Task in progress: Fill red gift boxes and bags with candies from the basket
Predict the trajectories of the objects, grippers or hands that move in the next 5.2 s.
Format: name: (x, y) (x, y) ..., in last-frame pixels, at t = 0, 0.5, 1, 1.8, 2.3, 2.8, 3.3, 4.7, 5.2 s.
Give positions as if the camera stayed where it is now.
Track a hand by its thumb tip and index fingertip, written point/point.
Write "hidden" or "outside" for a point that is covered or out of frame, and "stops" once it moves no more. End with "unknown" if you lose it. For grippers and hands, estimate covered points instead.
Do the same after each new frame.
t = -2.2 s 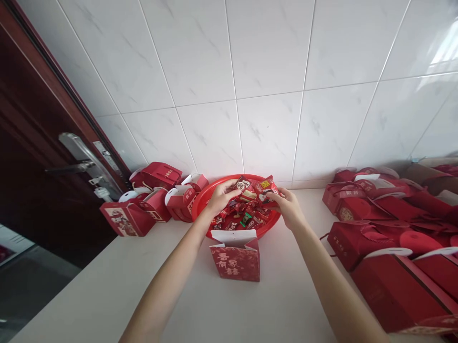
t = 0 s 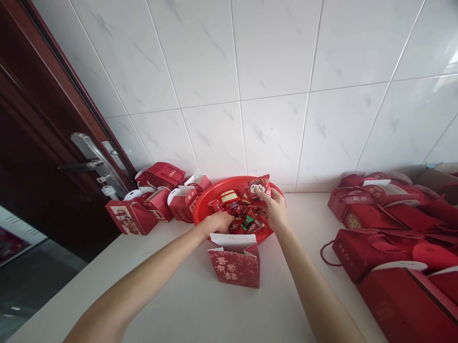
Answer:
left hand: (228, 235)/(230, 229) (239, 214)/(241, 211) (242, 201)/(240, 196) (239, 195)/(234, 195) (236, 203)/(237, 199) (239, 237)/(243, 235) (243, 238)/(253, 231) (249, 238)/(252, 234) (253, 237)/(255, 234)

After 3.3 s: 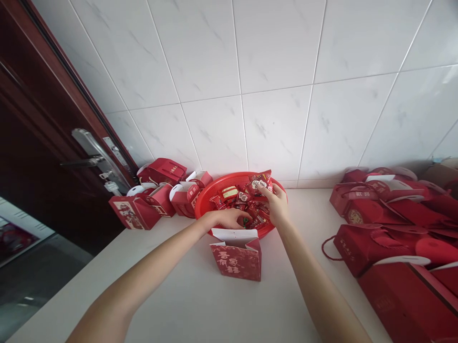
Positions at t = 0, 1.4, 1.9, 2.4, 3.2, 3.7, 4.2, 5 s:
red snack packet with yellow label: (260, 181) (259, 181) (260, 181) (260, 181) (267, 180) stops
red candy with white label: (258, 185) (257, 185) (258, 185) (258, 184) (264, 182) stops
left hand: (244, 233)/(254, 226) (250, 233)/(253, 229) (254, 232)/(256, 229) (252, 233)/(258, 229) (257, 217)/(261, 217) (250, 199)/(255, 200) (253, 206)/(256, 205) (248, 221)/(250, 215)
right hand: (257, 184)/(261, 185) (257, 184)/(260, 184) (257, 184)/(261, 185) (258, 184)/(260, 184) (262, 182)/(265, 184) (267, 181)/(270, 183) stops

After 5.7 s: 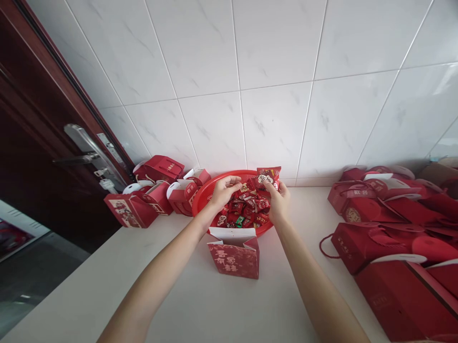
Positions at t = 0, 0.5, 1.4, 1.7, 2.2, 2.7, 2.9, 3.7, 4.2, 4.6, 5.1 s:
red snack packet with yellow label: (268, 178) (259, 179) (259, 179) (258, 179) (259, 179) (259, 180) (261, 180) stops
red candy with white label: (265, 180) (255, 185) (257, 187) (260, 188) (262, 187) (263, 187) (264, 186) stops
left hand: (244, 185)/(241, 180) (241, 178)/(239, 174) (251, 190)/(249, 179) (255, 192)/(252, 184) (252, 187)/(253, 183) (252, 189)/(251, 178) (244, 179)/(245, 177) (222, 228)/(224, 226) (230, 227)/(232, 222) (231, 231)/(238, 226) (239, 214)/(246, 194)
right hand: (264, 180)/(267, 181) (255, 184)/(258, 182) (255, 183)/(258, 183) (252, 186)/(257, 183) (255, 183)/(258, 180) (253, 185)/(257, 182) (255, 184)/(259, 181) stops

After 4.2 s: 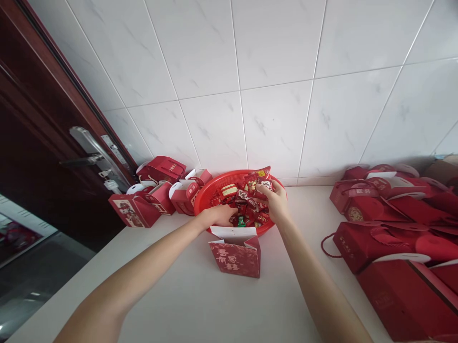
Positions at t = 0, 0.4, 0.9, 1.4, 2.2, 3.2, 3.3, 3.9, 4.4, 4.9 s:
red snack packet with yellow label: (261, 178) (261, 178) (263, 178) (264, 178) (263, 178) (262, 178) (262, 178) (259, 178) (251, 177) (245, 189)
red candy with white label: (265, 185) (265, 185) (266, 184) (267, 184) (266, 185) (265, 184) (265, 185) (262, 185) (256, 187) (243, 202)
small bright red candy packet: hidden hidden hidden hidden hidden (230, 194) (231, 194) (230, 189) (221, 189) (216, 205)
red and gold wrapped candy: (250, 185) (250, 185) (252, 184) (253, 184) (252, 185) (252, 184) (252, 184) (249, 185) (241, 188) (227, 201)
left hand: (232, 226)/(234, 221) (232, 230)/(239, 226) (240, 214)/(247, 193) (241, 202)/(241, 182) (243, 195)/(235, 199) (237, 202)/(239, 190) (237, 201)/(237, 190) (235, 192)/(233, 182) (225, 188)/(227, 179) (216, 195)/(229, 192)
right hand: (256, 184)/(260, 181) (256, 184)/(260, 182) (258, 183)/(262, 181) (258, 182)/(262, 181) (258, 183)/(262, 182) (257, 183)/(261, 181) (257, 183)/(261, 181) (254, 184)/(258, 182) (245, 188)/(251, 178) (228, 202)/(244, 196)

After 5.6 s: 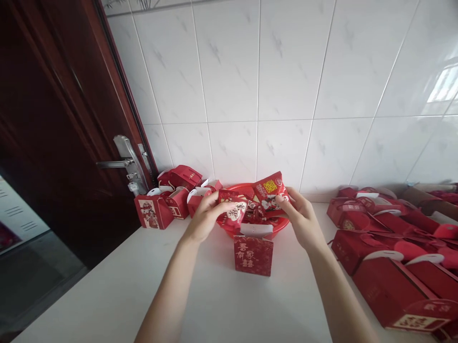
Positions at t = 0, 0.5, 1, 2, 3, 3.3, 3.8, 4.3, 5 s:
red snack packet with yellow label: (270, 191) (254, 214) (252, 222) hidden hidden hidden hidden hidden hidden
red candy with white label: (235, 211) (234, 248) (227, 257) (217, 256) (217, 258) (217, 259) (249, 215) (263, 212) (257, 225)
small bright red candy packet: (226, 196) (236, 231) (233, 236) (225, 237) (224, 238) (225, 238) (240, 208) (235, 219) (236, 234)
left hand: (237, 203)/(239, 201) (241, 243)/(230, 242) (235, 245)/(225, 244) (227, 245)/(228, 250) (229, 248)/(232, 250) (229, 248)/(227, 253) (253, 211)/(256, 210) (244, 213)/(233, 224) (244, 246)/(234, 245)
right hand: (277, 194)/(270, 191) (261, 218)/(254, 212) (267, 224)/(262, 229) (259, 233)/(243, 229) (248, 234)/(248, 246) (241, 238)/(250, 255) (247, 223)/(249, 211) (256, 216)/(263, 210) (257, 228)/(253, 226)

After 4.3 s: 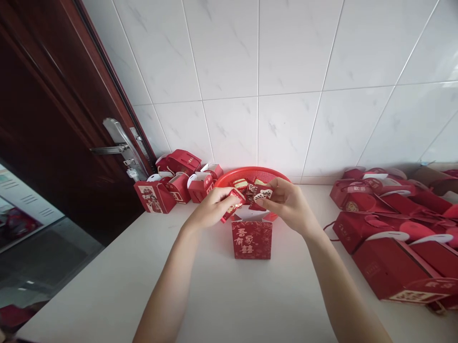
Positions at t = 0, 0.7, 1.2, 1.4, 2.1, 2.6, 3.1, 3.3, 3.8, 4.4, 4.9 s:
red floral paper gift bag: (253, 237) (251, 240) (256, 248) (257, 248) (261, 245) (263, 267) (283, 292) (287, 291) (294, 270) (312, 286) (302, 285)
red candy with white label: (263, 195) (256, 208) (258, 233) (259, 230) (259, 220) (257, 227) (263, 233) (268, 231) (293, 234) (308, 271) hidden
small bright red candy packet: (233, 203) (236, 217) (242, 244) (242, 239) (241, 218) (242, 226) (244, 239) (252, 238) (263, 239) (256, 268) (262, 252)
left hand: (242, 197)/(231, 208) (243, 229)/(234, 228) (247, 257)/(245, 248) unknown
right hand: (254, 199)/(263, 193) (256, 211)/(252, 209) (263, 234)/(253, 238) unknown

